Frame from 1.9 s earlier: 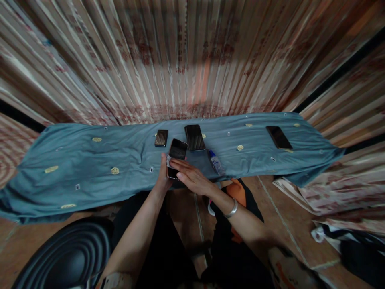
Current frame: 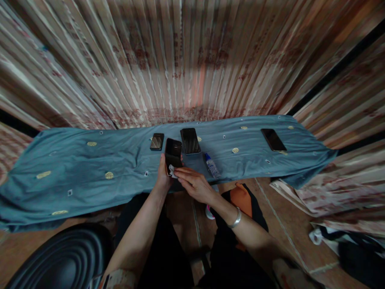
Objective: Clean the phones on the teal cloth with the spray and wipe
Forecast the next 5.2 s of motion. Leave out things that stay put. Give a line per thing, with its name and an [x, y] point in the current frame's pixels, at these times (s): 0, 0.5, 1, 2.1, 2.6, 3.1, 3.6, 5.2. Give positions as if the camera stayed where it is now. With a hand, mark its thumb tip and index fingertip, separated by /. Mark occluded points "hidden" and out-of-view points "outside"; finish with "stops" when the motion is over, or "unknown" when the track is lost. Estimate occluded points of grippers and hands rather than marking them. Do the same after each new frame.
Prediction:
foldable smartphone with checkered cover: [173, 157] [182, 158] [186, 170] [180, 164] [173, 159] [165, 157] [176, 164] [179, 161]
white cleaning wipe: [172, 170] [173, 162] [184, 151] [193, 154] [184, 168] [183, 184] [196, 154] hidden
left hand: [163, 153]/[178, 155] [169, 157]/[181, 156] [183, 161]/[189, 161] [174, 156]/[180, 155] [164, 153]/[174, 153] [156, 153]/[167, 149] [167, 157]/[178, 154] [171, 149]/[178, 147]
right hand: [178, 180]/[168, 174] [181, 175]/[170, 163] [188, 157]/[181, 145] [190, 153]/[187, 153] [178, 168]/[178, 168] [184, 181]/[181, 179] [197, 152]/[197, 152] unknown

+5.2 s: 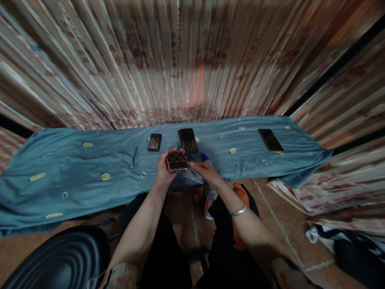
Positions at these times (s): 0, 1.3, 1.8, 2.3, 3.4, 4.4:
foldable smartphone with checkered cover: [176, 162] [186, 143] stops
black keypad flip phone: [155, 142] [155, 142] [155, 142] [155, 141] [160, 150] [156, 171]
white cleaning wipe: hidden [193, 161] [193, 162] [183, 163] [170, 159] [173, 160]
left hand: [169, 150]/[176, 148] [185, 151]/[181, 141] unknown

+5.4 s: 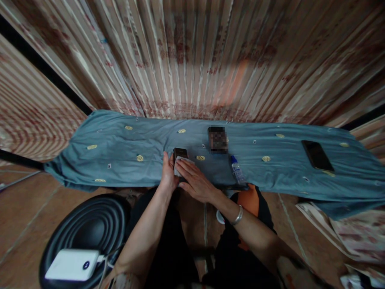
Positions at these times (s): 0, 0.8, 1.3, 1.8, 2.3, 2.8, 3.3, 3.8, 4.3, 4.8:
black keypad flip phone: [180, 157] [187, 164] [177, 156] [183, 160] [177, 157] [180, 156] [188, 160] [197, 164] [192, 161] [187, 159]
white cleaning wipe: [179, 166] [189, 156] [180, 164] [189, 154] [186, 168] [182, 160] [191, 154] [199, 149] [201, 165] [196, 175]
left hand: [165, 151]/[181, 150] [178, 149]/[192, 149] [163, 146]/[179, 149] [181, 153]/[184, 152] [168, 147]/[178, 149] [170, 148]/[182, 152] unknown
right hand: [178, 186]/[173, 165] [188, 164]/[187, 147] [177, 181]/[171, 164] [185, 164]/[186, 149] [189, 171]/[181, 159] [184, 172]/[174, 163] [191, 159]/[185, 152] [201, 147]/[197, 148] [197, 149]/[192, 157] [190, 159]/[191, 165]

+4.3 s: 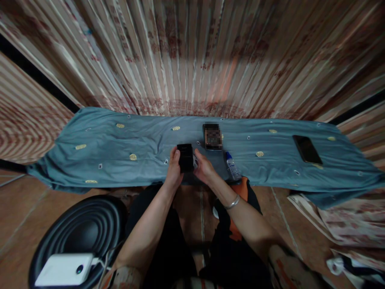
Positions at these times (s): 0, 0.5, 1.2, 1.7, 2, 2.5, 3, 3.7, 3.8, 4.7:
black keypad flip phone: [186, 158] [181, 157] [175, 155] [179, 157] [180, 156] [182, 158] [185, 159] [181, 157] [182, 158] [187, 158]
white cleaning wipe: [196, 162] [191, 172] [195, 166] [191, 161] [191, 162] [204, 153] [199, 158] [196, 161] [203, 153] [196, 159]
right hand: [192, 146]/[186, 154] [184, 157]/[186, 163] [191, 158]/[191, 162] [178, 169]/[183, 157] [179, 168]/[183, 160] [193, 155]/[196, 151] [188, 161]/[192, 150] [189, 161]/[187, 155] [199, 150]/[196, 149] [195, 145]/[189, 150]

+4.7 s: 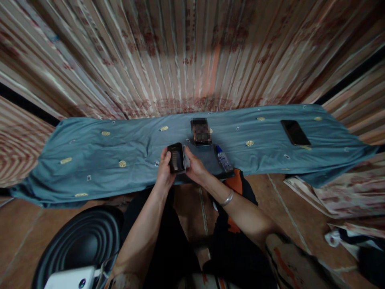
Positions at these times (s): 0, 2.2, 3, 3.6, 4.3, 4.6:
black keypad flip phone: [176, 158] [167, 154] [167, 160] [177, 161] [191, 160] [187, 168]
white cleaning wipe: [186, 158] [182, 171] [179, 167] [197, 147] [209, 132] [197, 139]
left hand: [170, 151]/[168, 148] [153, 145]/[162, 144] [151, 145]/[162, 148] [168, 149]/[180, 151] [186, 153]/[194, 159] [180, 153]/[192, 157]
right hand: [183, 144]/[177, 150] [178, 156]/[180, 161] [169, 173]/[172, 165] [190, 147]/[191, 144] [210, 135]/[207, 124] [182, 156]/[180, 138]

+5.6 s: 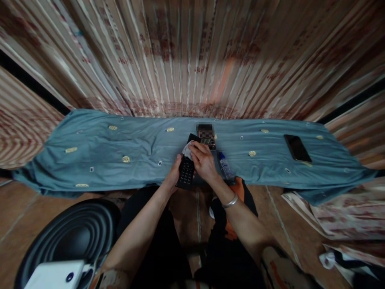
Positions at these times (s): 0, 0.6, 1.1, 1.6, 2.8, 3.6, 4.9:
black keypad flip phone: [188, 163] [184, 157] [182, 153] [171, 152] [180, 149] [168, 152] [190, 161]
white cleaning wipe: [188, 149] [180, 158] [177, 162] [169, 170] [175, 160] [172, 170] [207, 150]
left hand: [181, 153]/[193, 157] [174, 148]/[188, 151] [171, 147]/[185, 151] [158, 150]/[177, 146] [168, 151]/[184, 150] [155, 150]/[174, 146] [183, 158]/[196, 160]
right hand: [192, 152]/[185, 146] [184, 161]/[175, 157] [181, 165]/[171, 160] [174, 175]/[164, 171] [179, 166]/[170, 157] [176, 175]/[167, 168] [204, 142]/[206, 139]

